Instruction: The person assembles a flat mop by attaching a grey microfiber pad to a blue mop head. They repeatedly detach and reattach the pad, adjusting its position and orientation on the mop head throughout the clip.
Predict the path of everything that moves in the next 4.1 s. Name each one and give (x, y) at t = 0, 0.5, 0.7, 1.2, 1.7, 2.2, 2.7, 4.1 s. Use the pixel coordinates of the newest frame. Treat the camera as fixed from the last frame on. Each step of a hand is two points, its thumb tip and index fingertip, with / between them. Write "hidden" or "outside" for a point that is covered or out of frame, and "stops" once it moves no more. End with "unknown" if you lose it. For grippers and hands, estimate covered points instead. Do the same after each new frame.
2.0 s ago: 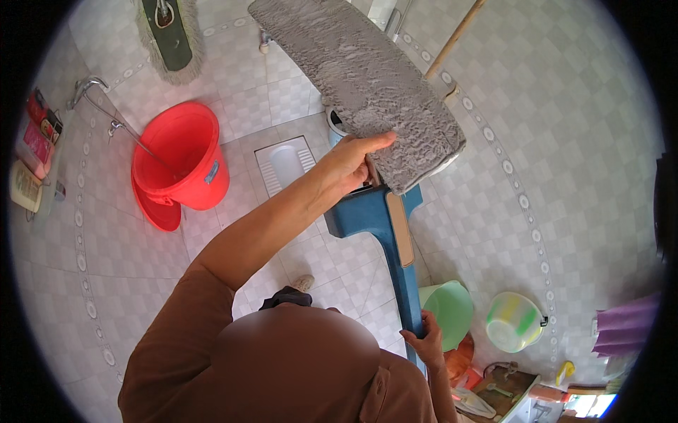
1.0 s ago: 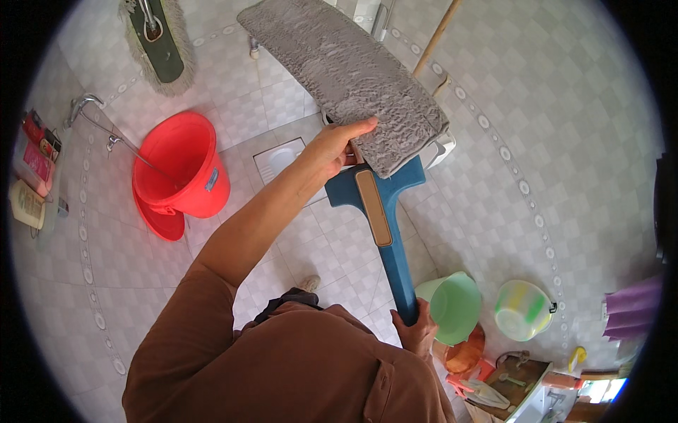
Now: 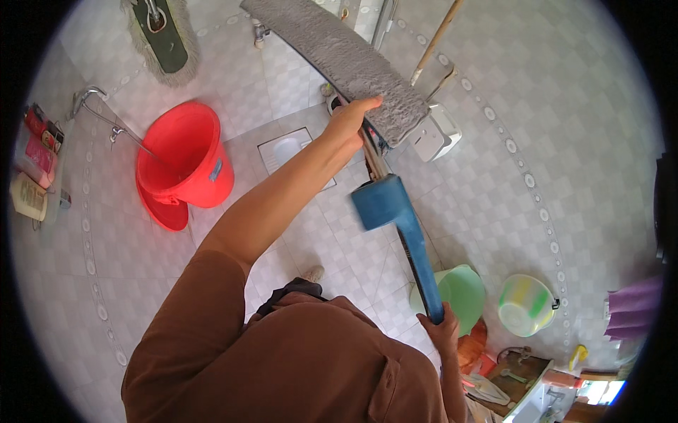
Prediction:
blue flat mop with grey microfiber pad: (383, 199) (379, 176) (372, 160) (365, 153) (366, 188) (385, 226) (386, 232) (407, 227)
left hand: (380, 96)/(376, 99) (375, 89)/(366, 95) (362, 78)/(357, 84) (352, 79)/(349, 81) (349, 106)/(350, 103) (377, 133)/(382, 126) (394, 131)/(398, 121) (450, 113)/(429, 87)
right hand: (419, 316)/(436, 311) (429, 307)/(428, 313) (439, 297)/(436, 297) (436, 301)/(437, 297) (419, 310)/(424, 300) (458, 208)/(472, 187) (447, 145)/(442, 145) (406, 284)/(393, 285)

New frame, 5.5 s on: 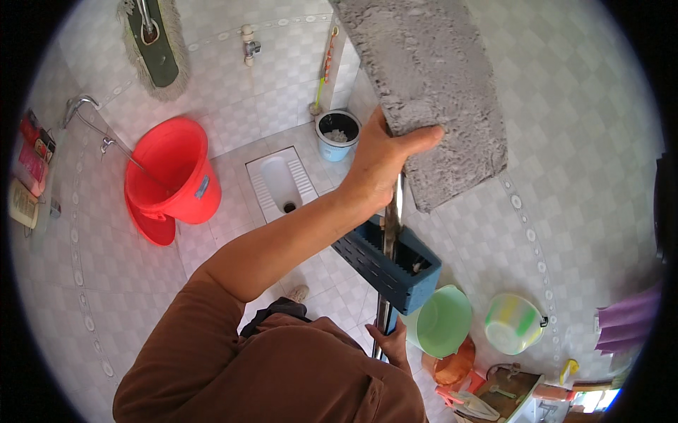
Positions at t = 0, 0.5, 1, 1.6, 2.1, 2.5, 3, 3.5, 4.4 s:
blue flat mop with grey microfiber pad: (392, 264) (401, 254) (393, 251) (379, 235) (344, 244) (329, 247) (312, 228) (304, 227) (298, 222)
left hand: (439, 133)/(424, 106) (442, 145)/(424, 116) (432, 146)/(414, 118) (391, 150)/(385, 129) (325, 185)/(324, 181) (299, 207)/(295, 212) (335, 280)/(337, 290) (333, 270)/(333, 274) (326, 262)/(317, 266)
right hand: (366, 326)/(379, 322) (379, 321)/(391, 315) (381, 322)/(382, 316) (386, 316)/(403, 312) (371, 326)/(389, 321) (355, 316)/(374, 313) (332, 282)/(344, 285) (322, 285)/(330, 291) (375, 372)/(390, 358)

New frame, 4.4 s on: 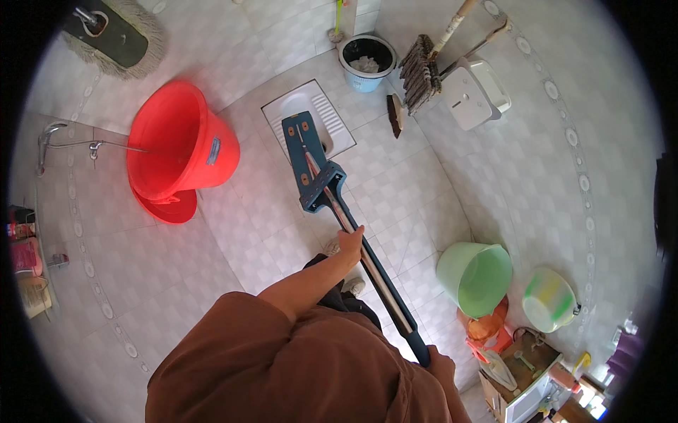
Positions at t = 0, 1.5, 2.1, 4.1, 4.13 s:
blue flat mop with grey microfiber pad: (325, 187) (324, 183) (344, 190) (375, 179) (375, 177)
left hand: (361, 226)/(351, 229) (360, 227)/(348, 230) (378, 232)/(374, 241) (270, 124)/(277, 126) (277, 126)/(284, 128)
right hand: (410, 366)/(427, 350) (406, 378)/(415, 364) (403, 349)/(418, 334) (421, 398)/(435, 383) (422, 399)/(436, 383)

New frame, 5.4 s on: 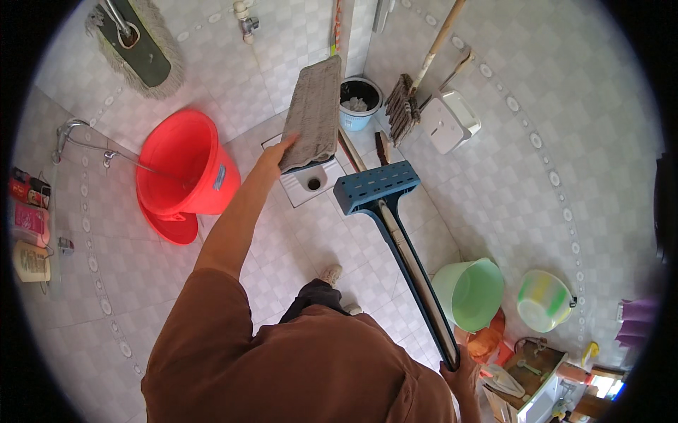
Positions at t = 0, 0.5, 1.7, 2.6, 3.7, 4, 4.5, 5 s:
blue flat mop with grey microfiber pad: (375, 187) (373, 194) (392, 216) (363, 230) (363, 229) (356, 199) (367, 194) (386, 172)
left hand: (294, 132)/(296, 143) (292, 114)/(267, 105) (318, 85)/(313, 81) (306, 138)/(305, 124) (308, 144)/(322, 134) (330, 140)/(332, 130) (311, 75)/(305, 80) (337, 179)/(362, 185)
right hand: (441, 365)/(455, 349) (439, 377)/(458, 360) (441, 398)/(447, 385) (428, 389)/(437, 375) (426, 389)/(440, 372) (411, 367)/(425, 351) (416, 368)/(429, 354) (406, 366)/(419, 351)

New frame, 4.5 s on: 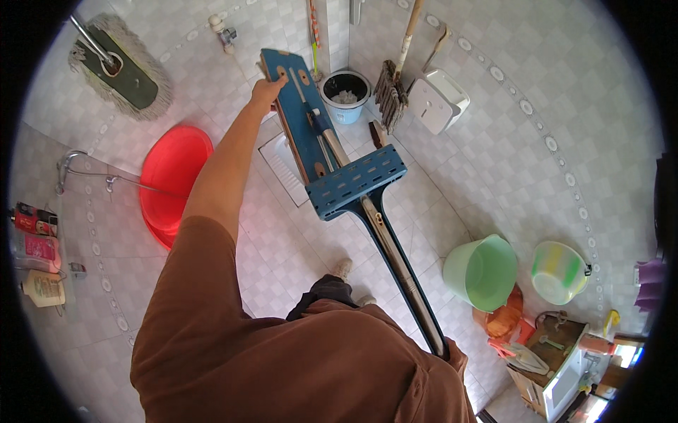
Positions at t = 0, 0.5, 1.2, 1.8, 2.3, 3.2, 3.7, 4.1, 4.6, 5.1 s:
blue flat mop with grey microfiber pad: (356, 181) (375, 158) (362, 183) (356, 182) (354, 153) (319, 137) (319, 135) (332, 123) (384, 144) (383, 151)
left hand: (289, 75)/(285, 81) (328, 172)/(355, 175) (320, 154)/(337, 154) (315, 145)/(337, 137) (284, 122)/(313, 106) (263, 103)/(272, 80) (265, 102)/(270, 83) (257, 86)/(273, 75) (300, 91)/(318, 83) (341, 87)/(339, 77)
right hand: (429, 354)/(442, 338) (418, 353)/(431, 336) (428, 358)/(439, 342) (436, 359)/(452, 342) (437, 366)/(448, 350) (435, 365)/(450, 345) (440, 363)/(455, 340) (445, 367)/(460, 341) (428, 314)/(443, 291) (416, 273)/(433, 238)

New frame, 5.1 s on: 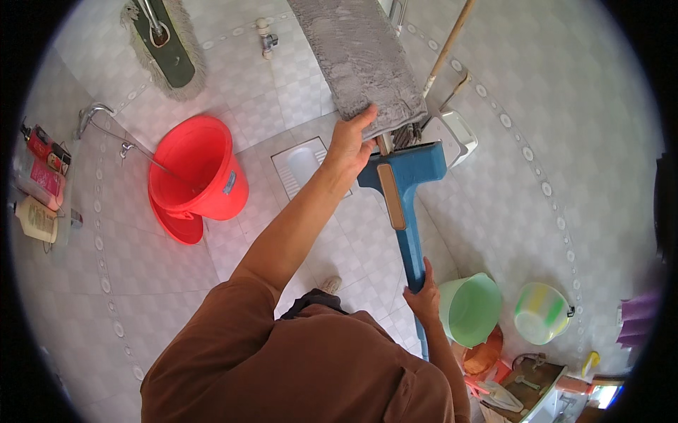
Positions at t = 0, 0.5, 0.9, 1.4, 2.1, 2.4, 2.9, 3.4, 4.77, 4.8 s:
blue flat mop with grey microfiber pad: (396, 169) (384, 159) (377, 165) (380, 162) (379, 162) (376, 160) (373, 172) (373, 174) (349, 174) (349, 173)
left hand: (373, 107)/(371, 98) (370, 102)/(367, 94) (360, 100)/(363, 96) (362, 99)/(360, 94) (360, 102)/(359, 99) (358, 103)/(359, 100) (364, 124)/(364, 113) (361, 139)/(364, 126) (349, 138)/(344, 139) (349, 138)/(345, 139)
right hand: (407, 289)/(427, 258) (390, 266)/(402, 242) (391, 276)/(392, 256) (394, 271)/(407, 250) (397, 273)/(411, 249) (388, 277)/(395, 251) (388, 273)/(403, 254) (388, 284)/(399, 264) (411, 274)/(426, 243) (414, 273)/(428, 242)

